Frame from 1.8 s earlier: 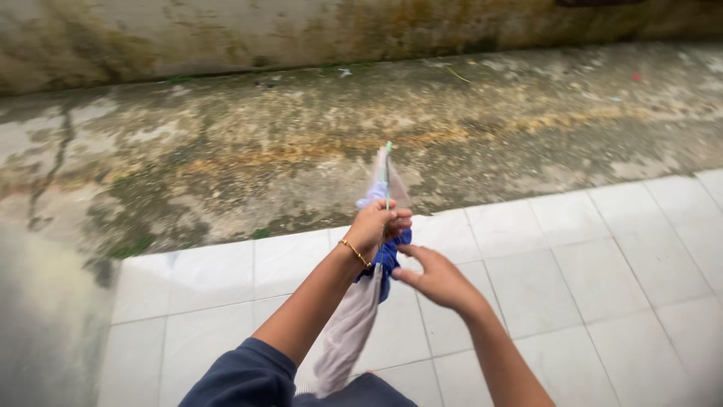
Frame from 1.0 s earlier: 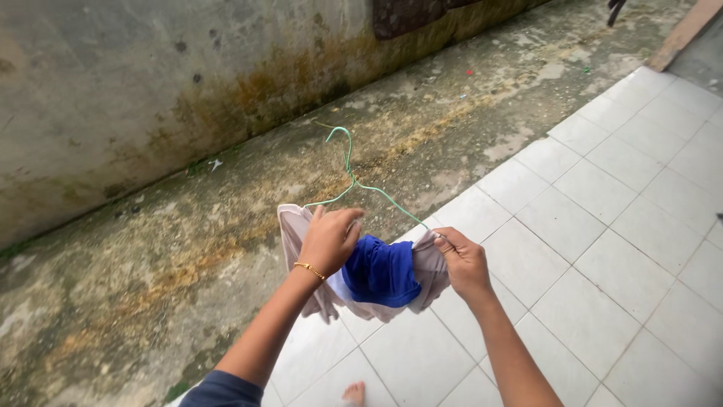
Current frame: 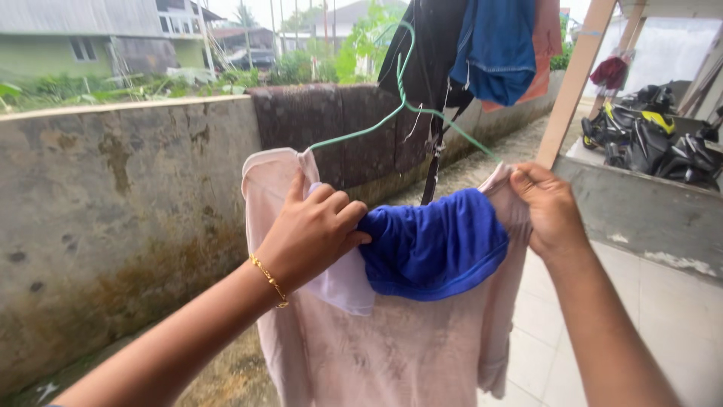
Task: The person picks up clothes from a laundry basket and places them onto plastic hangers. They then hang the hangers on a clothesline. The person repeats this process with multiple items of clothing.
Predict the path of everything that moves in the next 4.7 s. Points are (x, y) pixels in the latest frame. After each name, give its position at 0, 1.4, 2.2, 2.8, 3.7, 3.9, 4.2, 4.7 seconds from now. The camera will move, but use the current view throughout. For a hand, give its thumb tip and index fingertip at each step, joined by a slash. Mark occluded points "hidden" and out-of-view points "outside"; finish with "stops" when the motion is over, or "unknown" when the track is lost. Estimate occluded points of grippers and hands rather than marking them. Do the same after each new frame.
mint hanger with pink shirt and underwear: (395, 283) (420, 23) (438, 53) (438, 53) hidden hidden hidden hidden
left hand: (366, 239)/(360, 216) outside (438, 160)/(445, 135) (411, 391)/(391, 377) unknown
right hand: (515, 172)/(505, 173) outside (466, 96)/(472, 63) (398, 296)/(380, 308) outside unknown

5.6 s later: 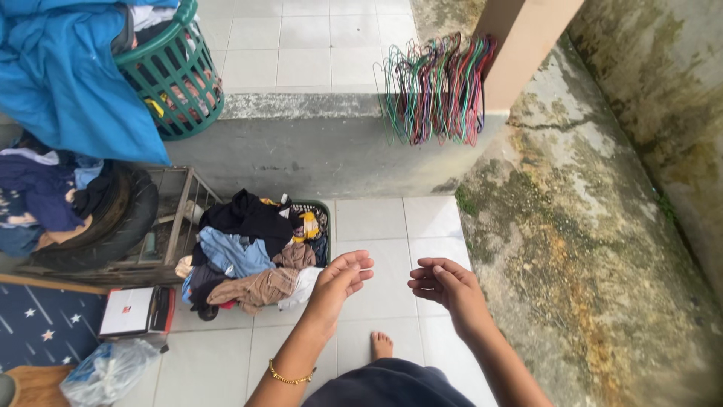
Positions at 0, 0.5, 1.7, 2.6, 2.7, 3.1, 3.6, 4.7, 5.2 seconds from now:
green wire hanger: hidden hidden (406, 150) (387, 211) (387, 229) (380, 261) (347, 273) (341, 257) (369, 258)
black garment: (251, 218) (251, 218) (251, 218) (251, 218) (251, 218) (251, 218) (251, 218) (281, 239) (304, 241)
left hand: (355, 267)/(367, 256) (343, 155)/(352, 150) (413, 167)/(419, 160) (402, 252)/(409, 241) (402, 266)/(409, 254) (365, 294)/(364, 288) (307, 281)/(301, 276) (331, 264)/(328, 266) (342, 267)/(344, 261)
right hand: (438, 267)/(421, 263) (447, 155)/(432, 153) (443, 160)/(433, 159) (394, 209)/(392, 207) (392, 224)/(390, 228) (377, 255)/(376, 263) (347, 259)/(345, 265) (330, 246)/(333, 243) (364, 260)/(353, 257)

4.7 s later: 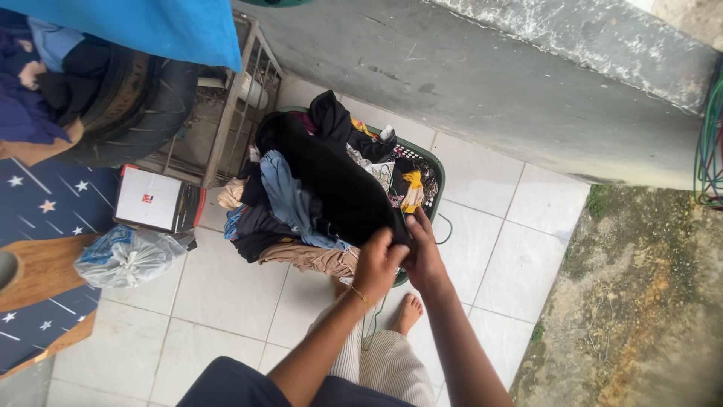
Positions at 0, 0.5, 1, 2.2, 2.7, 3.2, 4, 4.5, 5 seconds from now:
green wire hanger: (418, 242) (460, 272) (508, 212) (497, 326) (527, 334) (628, 346) (498, 336) (588, 375) (642, 384)
black garment: (345, 187) (389, 226) (516, 315) (455, 335) (468, 339) (478, 308) (461, 293) (496, 258) (526, 228)
left hand: (401, 248)/(395, 246) (428, 288)/(431, 275) (513, 357)/(517, 326) (432, 357)/(451, 344) (432, 308)/(417, 293) (365, 255)/(367, 235) (466, 304)/(456, 298) (401, 269)/(402, 278) (456, 301)/(438, 299)
right hand: (410, 222)/(411, 209) (451, 270)/(437, 257) (472, 297)/(481, 282) (477, 336)/(475, 307) (507, 346)/(509, 344) (600, 356)/(603, 358) (494, 335)/(486, 324) (574, 355)/(570, 353) (622, 355)/(628, 358)

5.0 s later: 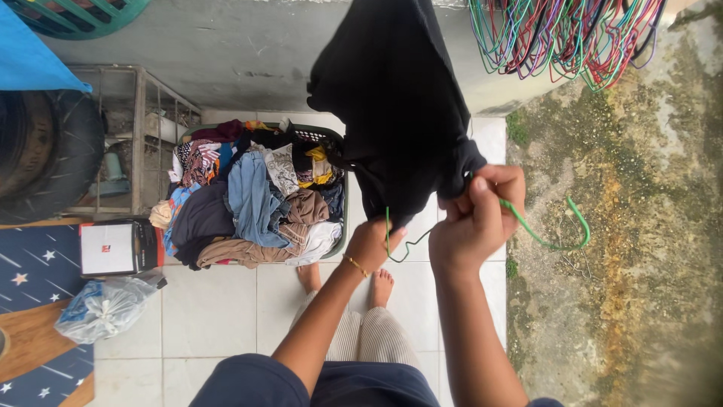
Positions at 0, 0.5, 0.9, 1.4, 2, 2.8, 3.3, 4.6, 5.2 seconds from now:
green wire hanger: (497, 201) (481, 184) (472, 214) (485, 239) (495, 198) (465, 190) (481, 180) (395, 183) (403, 178)
black garment: (395, 113) (418, 178) (421, 219) (414, 206) (429, 192) (419, 174) (420, 189) (367, 169) (375, 170)
left hand: (402, 234)/(387, 238) (382, 260)/(390, 258) (368, 214)/(361, 193) (317, 156)/(321, 160) (387, 188)/(376, 180) (401, 200)/(402, 195) (376, 260)/(376, 254) (306, 237)/(305, 230) (241, 233)/(220, 218)
right hand: (476, 182)/(481, 183) (465, 167)/(462, 170) (456, 211)/(451, 212) (468, 227)/(463, 223) (504, 190)/(486, 189) (472, 186)/(459, 213) (494, 167)/(478, 194) (391, 179)/(390, 204) (405, 172)/(402, 199)

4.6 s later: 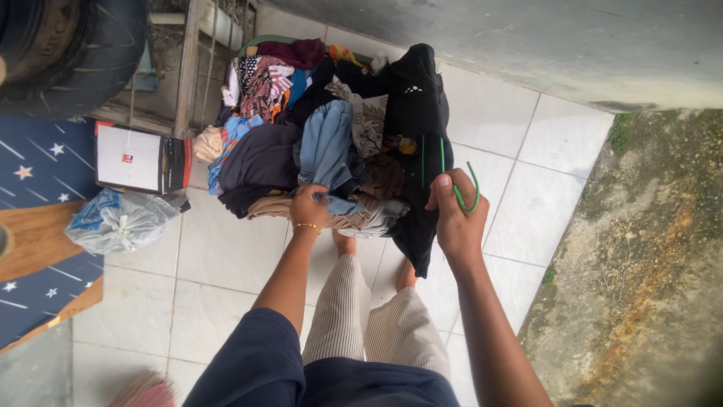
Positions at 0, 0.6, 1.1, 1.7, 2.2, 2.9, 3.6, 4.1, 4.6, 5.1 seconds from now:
green wire hanger: (446, 175) (457, 171) (466, 168) (493, 188) (475, 222) (559, 225) (588, 244) (561, 217) (589, 212) (504, 230)
black garment: (418, 153) (427, 155) (430, 154) (433, 169) (443, 275) (487, 289) (516, 322) (492, 303) (488, 253) (461, 257)
blue patterned shorts: (234, 138) (234, 138) (224, 132) (230, 221) (429, 376) outside (504, 383) (467, 406) outside (436, 344)
left hand: (324, 197)/(325, 190) (258, 179)/(237, 160) (231, 176)/(222, 176) (293, 170)/(289, 171) (417, 230)/(420, 205) (432, 284)/(442, 256) (411, 249)/(428, 227) (424, 264)/(454, 241) (404, 222)/(425, 198) (452, 241)/(450, 228)
right hand: (444, 171)/(434, 196) (463, 167)/(449, 194) (482, 161)/(460, 185) (508, 181)/(487, 205) (462, 231)/(447, 211) (533, 258)/(536, 255) (528, 255)/(540, 239) (529, 229)/(536, 209) (622, 197)/(560, 177) (542, 230)/(481, 214)

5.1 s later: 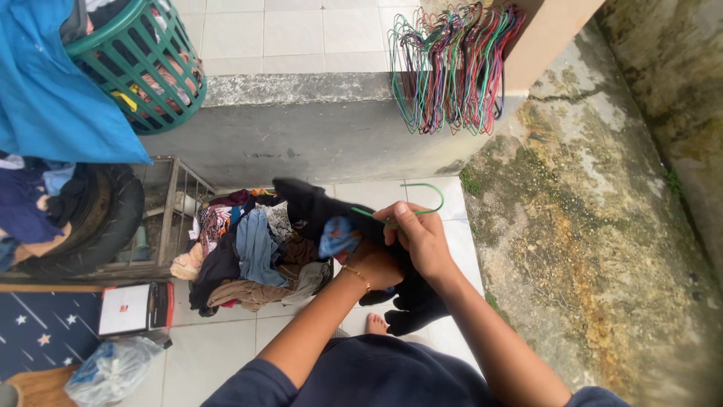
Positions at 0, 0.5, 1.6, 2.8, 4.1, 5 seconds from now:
green wire hanger: (390, 217) (411, 207) (455, 279) outside outside outside
black garment: (378, 243) (341, 211) (417, 248) outside outside outside
blue patterned shorts: (339, 237) (353, 224) (390, 288) outside outside outside
left hand: (402, 269)/(401, 265) (387, 265)/(393, 256) (406, 275)/(396, 263) outside outside outside
right hand: (399, 204)/(378, 218) (421, 197)/(399, 211) (478, 284)/(448, 274) outside outside outside

